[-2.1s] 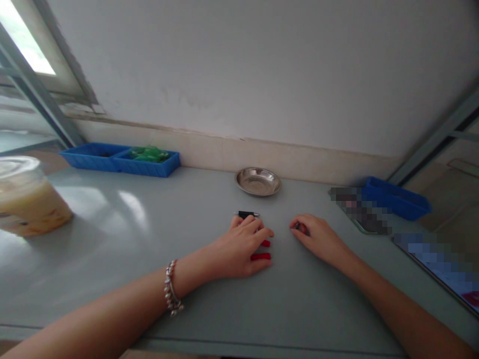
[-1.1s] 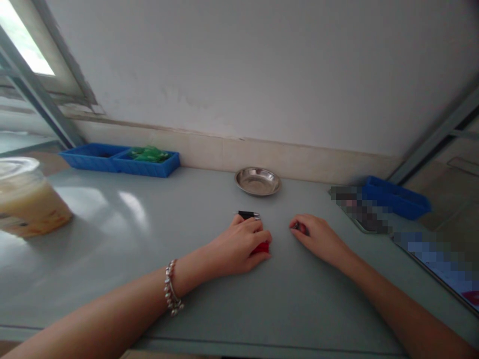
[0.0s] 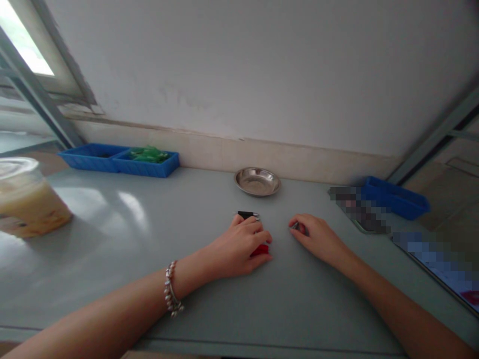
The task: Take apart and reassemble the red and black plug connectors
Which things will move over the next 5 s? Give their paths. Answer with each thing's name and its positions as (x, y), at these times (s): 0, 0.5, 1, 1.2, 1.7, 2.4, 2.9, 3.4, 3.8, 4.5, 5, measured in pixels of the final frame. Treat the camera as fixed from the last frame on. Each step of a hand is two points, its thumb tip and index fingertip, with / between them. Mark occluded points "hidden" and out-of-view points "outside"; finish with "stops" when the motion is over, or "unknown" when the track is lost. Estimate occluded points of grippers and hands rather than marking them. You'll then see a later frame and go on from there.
red connector barrel: hidden hidden hidden hidden hidden (249, 224) (272, 232) stops
silver metal connector tip: hidden hidden hidden hidden (257, 224) (257, 223) (283, 232) (285, 229) (286, 226) (288, 229) (288, 230)
left hand: (272, 260)/(267, 250) (272, 260)/(266, 251) (271, 257)/(264, 247) (271, 257)/(265, 245) (255, 224)/(252, 217) (247, 224)/(246, 225) (261, 234)/(266, 235) (263, 234)/(261, 238) (267, 234)/(259, 239) (268, 234)/(263, 236) (268, 233)/(261, 240)
right hand: (294, 231)/(289, 229) (294, 231)/(289, 229) (293, 230)/(289, 229) (293, 230)/(290, 229) (294, 231)/(289, 229) (293, 231)/(289, 230) (282, 231)/(279, 240) (285, 230)/(287, 244) (283, 232)/(282, 234) (286, 227)/(286, 236) (285, 233)/(287, 233)

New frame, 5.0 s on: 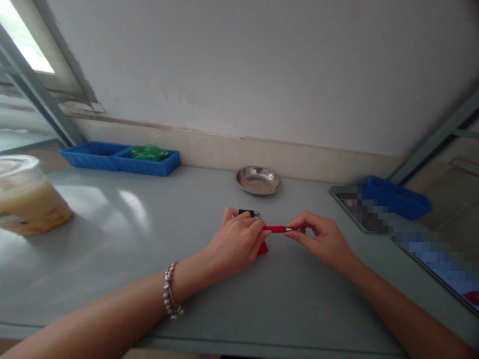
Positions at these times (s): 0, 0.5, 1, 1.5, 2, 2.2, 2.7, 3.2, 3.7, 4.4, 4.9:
red connector barrel: (275, 229) (276, 230) (265, 222) (261, 234) stops
left hand: (269, 232)/(261, 239) (269, 232)/(261, 240) (261, 225)/(256, 227) (269, 239)/(262, 232) (270, 254)/(268, 237) (270, 254)/(267, 237) (269, 256)/(267, 236) (265, 252)/(264, 238) (267, 252)/(263, 239) (269, 245)/(261, 232) (242, 220)/(242, 217)
right hand: (286, 232)/(288, 233) (287, 231)/(289, 233) (295, 224)/(291, 227) (296, 231)/(292, 232) (294, 231)/(290, 230) (293, 230)/(290, 229) (286, 229)/(282, 224) (276, 241)/(268, 237) (274, 240)/(267, 238) (281, 235)/(273, 232) (284, 234)/(277, 233)

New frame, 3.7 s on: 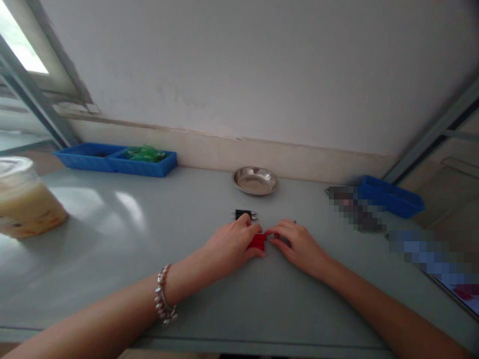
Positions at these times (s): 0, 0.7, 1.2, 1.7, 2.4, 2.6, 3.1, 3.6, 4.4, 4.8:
black connector barrel: (244, 216) (245, 217) (245, 218) (263, 220) (272, 222) stops
silver metal connector tip: (254, 217) (254, 217) (255, 217) (276, 217) (284, 222) stops
left hand: (263, 252)/(260, 239) (265, 245)/(258, 232) (239, 220)/(239, 217) (255, 224)/(257, 219) (259, 226)/(260, 219) (257, 226)/(258, 223) (256, 226)/(257, 224) (255, 225)/(257, 223) (256, 223)/(258, 224) (255, 222)/(258, 228)
right hand: (271, 240)/(264, 238) (277, 235)/(270, 232) (280, 234)/(273, 233) (274, 232)/(272, 232) (283, 221)/(286, 237) (283, 222)/(286, 237) (282, 225)/(284, 234) (281, 224)/(280, 229) (281, 227)/(285, 229) (283, 228)/(281, 226)

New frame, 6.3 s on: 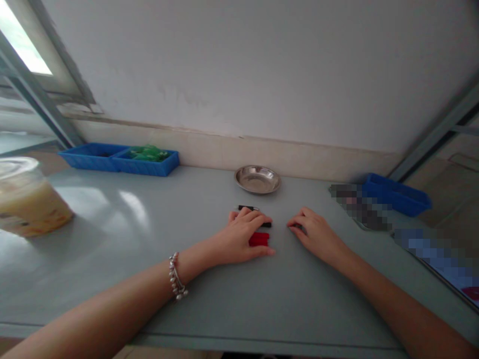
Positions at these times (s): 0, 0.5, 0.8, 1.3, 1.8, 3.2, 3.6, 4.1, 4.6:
black connector barrel: (246, 207) (246, 207) (246, 207) (246, 207) (246, 207) (246, 209) (250, 210) (272, 226) (273, 224)
silver metal connector tip: (257, 208) (257, 208) (257, 208) (257, 208) (257, 208) (257, 210) (260, 211) (284, 229) (287, 225)
left hand: (275, 255)/(275, 225) (269, 250)/(276, 232) (266, 249)/(273, 231) (261, 251)/(267, 235) (267, 257)/(268, 233) (241, 213)/(243, 206) (244, 211)/(245, 209) (263, 228)/(265, 223) (267, 227)/(261, 227)
right hand: (292, 227)/(286, 228) (290, 226)/(284, 225) (290, 226)/(284, 224) (293, 223)/(287, 221) (301, 213)/(298, 215) (293, 222)/(291, 221) (289, 224)/(284, 220) (283, 229)/(284, 236) (281, 232)/(284, 225)

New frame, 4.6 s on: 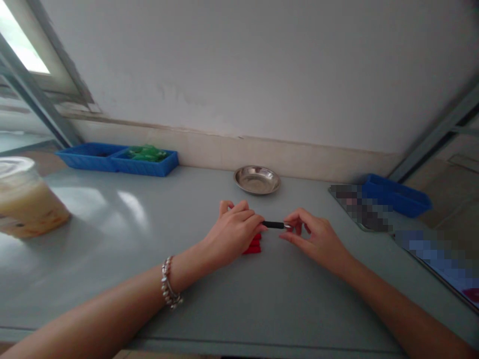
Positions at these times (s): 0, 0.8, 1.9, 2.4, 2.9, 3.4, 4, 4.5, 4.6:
red connector barrel: (252, 250) (252, 250) (252, 250) (252, 250) (254, 250) (262, 243) (268, 230) stops
black connector barrel: (273, 225) (273, 225) (255, 223) (257, 225) stops
left hand: (267, 228)/(261, 228) (266, 227)/(261, 227) (251, 223)/(252, 220) (259, 225)/(254, 225) (251, 265)/(254, 250) (259, 249)/(257, 247) (267, 235)/(266, 234) stops
right hand: (281, 233)/(285, 226) (284, 230)/(284, 229) (293, 223)/(287, 222) (288, 230)/(287, 229) (289, 229)/(289, 227) (285, 231)/(283, 230) (281, 234)/(280, 232) stops

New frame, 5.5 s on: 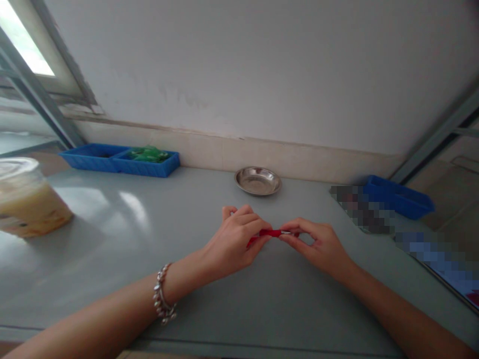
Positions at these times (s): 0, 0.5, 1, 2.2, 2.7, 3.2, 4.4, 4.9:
red connector barrel: (271, 233) (273, 233) (273, 233) (272, 260) (268, 261) stops
red connector barrel: hidden hidden hidden hidden (254, 243) (257, 241) (272, 233) (271, 228)
silver metal connector tip: (287, 233) (287, 233) (287, 233) (286, 256) (282, 260) stops
left hand: (270, 237)/(271, 236) (270, 236)/(272, 236) (272, 237)/(272, 237) (254, 255)/(255, 253) (254, 244)/(251, 245) (256, 243)/(253, 242) (270, 238)/(273, 235) (268, 231)/(271, 230)
right hand: (282, 236)/(279, 234) (283, 236)/(284, 243) (282, 238)/(282, 237) (282, 262)/(284, 263) (278, 265)/(278, 264) (276, 267)/(276, 262) (285, 231)/(282, 228) (284, 234)/(283, 229)

